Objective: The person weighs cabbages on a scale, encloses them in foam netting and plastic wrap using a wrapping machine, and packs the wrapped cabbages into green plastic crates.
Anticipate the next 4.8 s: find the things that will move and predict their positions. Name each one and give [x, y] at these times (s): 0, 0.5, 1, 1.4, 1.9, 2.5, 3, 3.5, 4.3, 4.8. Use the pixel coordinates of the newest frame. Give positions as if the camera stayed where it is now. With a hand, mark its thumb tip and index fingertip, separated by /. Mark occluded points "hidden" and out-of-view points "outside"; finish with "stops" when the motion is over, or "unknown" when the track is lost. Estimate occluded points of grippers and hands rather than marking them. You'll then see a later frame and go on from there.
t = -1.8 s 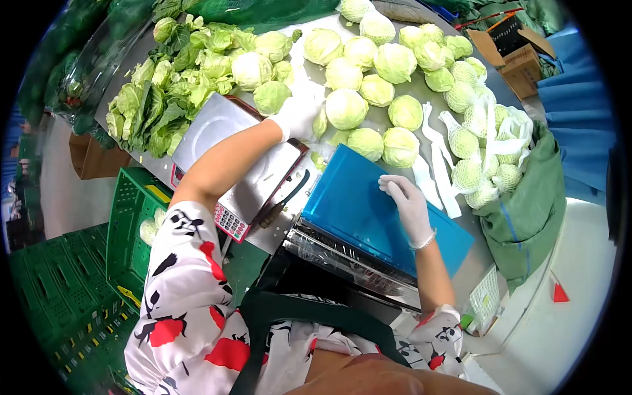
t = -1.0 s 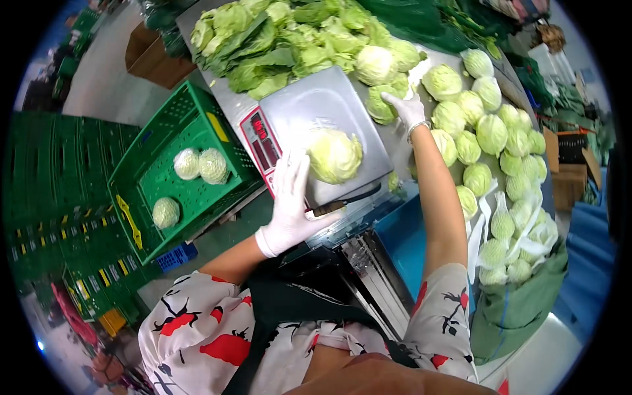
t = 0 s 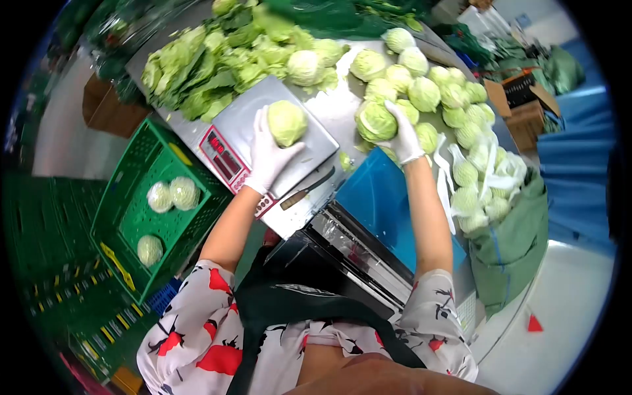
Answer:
pale green cabbage: [285, 122] [327, 135] [424, 246] [415, 252] [415, 252] [415, 252] [415, 252] [427, 253] [453, 287] [453, 287]
green cabbage: [376, 119] [404, 134] [410, 134] stops
white foam net sleeve: [443, 193] [443, 193] [444, 188] [441, 218] [384, 295] [409, 335] [411, 272] [443, 248] [453, 282] [453, 282]
white foam net sleeve: [440, 158] [440, 158] [438, 160] [430, 107] [332, 123] stops
clear plastic wrap sheet: hidden hidden hidden hidden hidden hidden hidden hidden [377, 268] [372, 304]
left hand: [301, 145]/[261, 108] [335, 155]/[316, 112] [411, 265]/[438, 228] [444, 203]/[447, 187] [428, 274]/[423, 280] [399, 274]/[410, 277] [394, 228]/[392, 219] [421, 215]/[430, 221] [362, 228]/[368, 201] [342, 300]/[347, 298]
right hand: [389, 103]/[381, 105] [406, 121]/[413, 133] [444, 200]/[445, 200] [430, 237]/[431, 232] [434, 254]/[440, 234] [408, 314]/[401, 301] [429, 267]/[424, 265] [454, 234]/[446, 226] [423, 290]/[442, 294] [410, 348]/[411, 339]

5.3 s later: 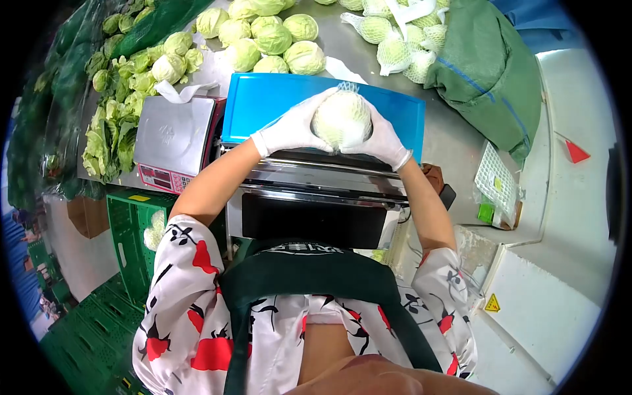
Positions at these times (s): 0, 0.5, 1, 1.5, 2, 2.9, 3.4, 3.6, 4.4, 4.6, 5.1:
pale green cabbage: [342, 119] [306, 236] [303, 233] [308, 259] [263, 252] hidden hidden hidden [168, 250] stops
large whitish cabbage: [169, 68] [169, 68] [169, 68] [169, 68] [169, 68] [169, 68] [153, 68] [136, 97] [124, 151] stops
white foam net sleeve: [342, 117] [306, 235] [303, 233] [308, 259] [262, 252] hidden hidden hidden [166, 250] stops
white foam net sleeve: [183, 93] [183, 93] [183, 93] [183, 93] [183, 93] [196, 54] [286, 57] [263, 77] [203, 193] [174, 191] [174, 166]
clear plastic wrap sheet: [321, 188] [301, 214] [300, 236] [307, 258] [264, 252] hidden hidden hidden [166, 250] stops
left hand: [330, 155]/[335, 93] [294, 241]/[294, 232] [257, 231]/[264, 226] [281, 252]/[284, 249] [242, 234]/[275, 225] [158, 82]/[138, 77] [150, 69]/[148, 63] [140, 108]/[131, 76] [170, 178]/[175, 167] [147, 187]/[157, 178] [156, 178]/[172, 165]
right hand: [343, 152]/[358, 99] [318, 231]/[315, 239] [348, 247]/[347, 248] [292, 253]/[292, 249] [301, 213]/[309, 212] [197, 44]/[194, 36] [282, 11]/[279, 7] [250, 36]/[245, 36] [189, 138]/[188, 132] [206, 184]/[202, 177] [204, 121]/[216, 118]

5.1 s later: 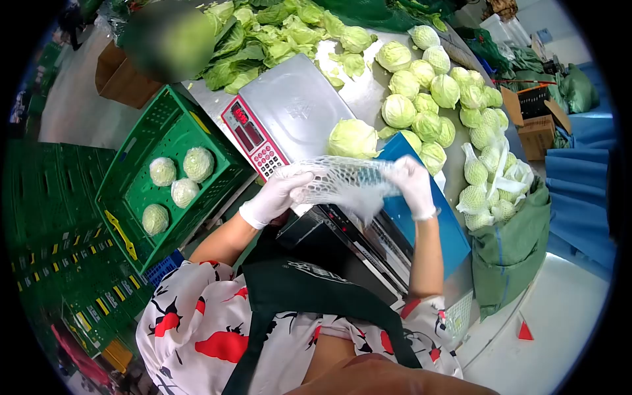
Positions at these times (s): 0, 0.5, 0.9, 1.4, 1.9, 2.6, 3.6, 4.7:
large whitish cabbage: [353, 141] [350, 150] [397, 232] [459, 239] [452, 257] [452, 257] [343, 284] [317, 294]
white foam net sleeve: [348, 183] [348, 143] [394, 215] [455, 235] [456, 256] [456, 256] [344, 284] [317, 294]
clear plastic wrap sheet: hidden hidden hidden hidden [400, 256] [411, 306] [352, 285] [334, 303]
left hand: [306, 165]/[322, 165] [315, 134]/[333, 139] [379, 179]/[399, 194] [448, 198]/[456, 185] [407, 213]/[410, 186] [381, 297]/[393, 282] [355, 275]/[340, 284] [366, 271]/[377, 258]
right hand: [388, 169]/[392, 172] [368, 127]/[368, 129] [403, 177]/[394, 168] [439, 236]/[448, 227] [431, 267]/[448, 267] [424, 348]/[429, 339] [373, 290]/[351, 285] [341, 286]/[332, 277]

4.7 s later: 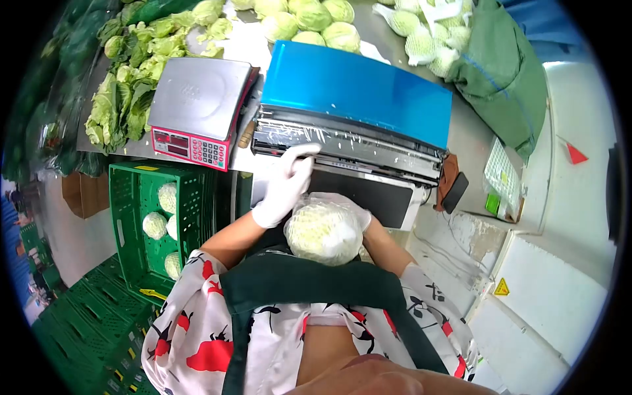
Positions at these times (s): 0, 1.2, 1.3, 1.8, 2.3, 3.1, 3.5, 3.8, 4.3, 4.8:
green cabbage: [313, 16] [313, 16] [313, 16] [308, 17] [304, 4] [199, 99] [180, 134] [181, 132] [182, 135] [185, 138]
large whitish cabbage: [323, 232] hidden hidden hidden hidden [165, 247] stops
small green cabbage: [207, 12] [207, 12] [207, 12] [204, 13] [178, 82] [174, 89] stops
white foam net sleeve: [323, 232] hidden hidden hidden hidden [165, 247] stops
white foam net sleeve: [372, 50] [389, 41] [396, 36] [359, 29] [349, 29] [306, 16] [330, 23] stops
curved knife with wooden handle: [250, 127] [250, 127] [250, 127] [250, 127] [250, 127] [250, 127] [250, 127] [256, 113] [257, 109] [261, 112]
left hand: [321, 175]/[322, 155] [166, 50]/[155, 45] [189, 25]/[174, 23] [212, 11]/[190, 11] [184, 86]/[161, 67] [191, 112]/[179, 90] [190, 137]/[157, 137] [193, 141]/[157, 135] [192, 144]/[161, 138] [192, 147]/[168, 140]
right hand: [318, 208]/[303, 205] [377, 35]/[382, 36] [382, 26]/[387, 26] [307, 27]/outside outside [264, 6]/outside [243, 140]/[247, 140] [245, 144]/[250, 141] [248, 142]/[255, 133] [251, 154]/[254, 140]

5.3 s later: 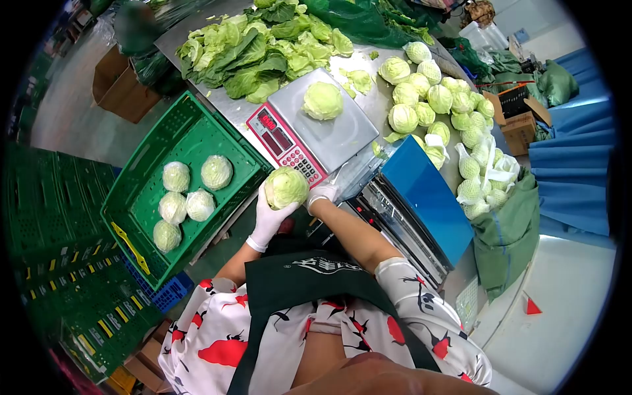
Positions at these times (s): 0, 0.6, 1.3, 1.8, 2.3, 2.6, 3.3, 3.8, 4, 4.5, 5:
green cabbage: [285, 188] [310, 172] [370, 121] [368, 126] [359, 128] [353, 127] [357, 138] [358, 141] [360, 140] [398, 164] [446, 207]
small green cabbage: [323, 101] [323, 101] [323, 101] [323, 101] [323, 101] [323, 101] [323, 101] [323, 101] [323, 101] [327, 99] [439, 193]
curved knife with wooden handle: [336, 180] [362, 200] [381, 121] [397, 104] [386, 112] [393, 102] [390, 90] [374, 111] [382, 116] stops
left hand: [297, 203]/[275, 176] [323, 195]/[301, 150] [390, 135]/[371, 107] [386, 138]/[370, 105] [381, 139]/[361, 107] [380, 139]/[358, 109] [364, 118]/[383, 117] [381, 150]/[365, 108] [387, 155]/[369, 104] [340, 112]/[329, 79] [436, 209]/[452, 176]
right hand: [316, 203]/[323, 196] [359, 206]/[355, 209] [389, 122]/[394, 111] [402, 97]/[398, 100] [376, 113]/[382, 115] [392, 93]/[394, 96] [389, 88]/[390, 97] [375, 106]/[379, 108] [394, 110]/[380, 109] [440, 154]/[422, 142] [475, 213]/[474, 201]

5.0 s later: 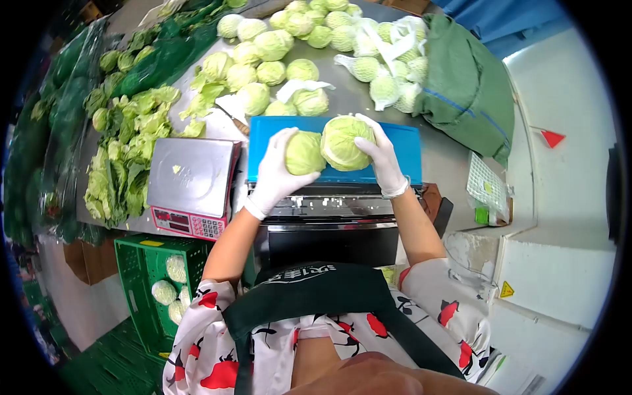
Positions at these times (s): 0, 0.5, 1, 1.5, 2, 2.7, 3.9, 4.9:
green cabbage: [347, 143] [364, 161] [386, 178] [414, 201] [416, 208] [333, 154] hidden [330, 159]
small green cabbage: [304, 153] [322, 159] [343, 166] [368, 176] [368, 176] [376, 159] stops
white foam net sleeve: [299, 87] [299, 87] [299, 87] [299, 87] [299, 87] [299, 87] [369, 217] [344, 195]
left hand: [312, 174]/[294, 129] [374, 193]/[358, 127] [388, 202]/[390, 156] [411, 222]/[420, 179] [416, 234]/[419, 181] [335, 165]/[322, 128] [330, 176]/[322, 145] [311, 192]/[310, 186]
right hand: [356, 139]/[355, 119] [383, 164]/[390, 135] [398, 193]/[407, 178] [434, 214]/[436, 205] [451, 248]/[459, 227] [366, 172]/[389, 142] [334, 162]/[326, 143] [398, 182]/[400, 186]

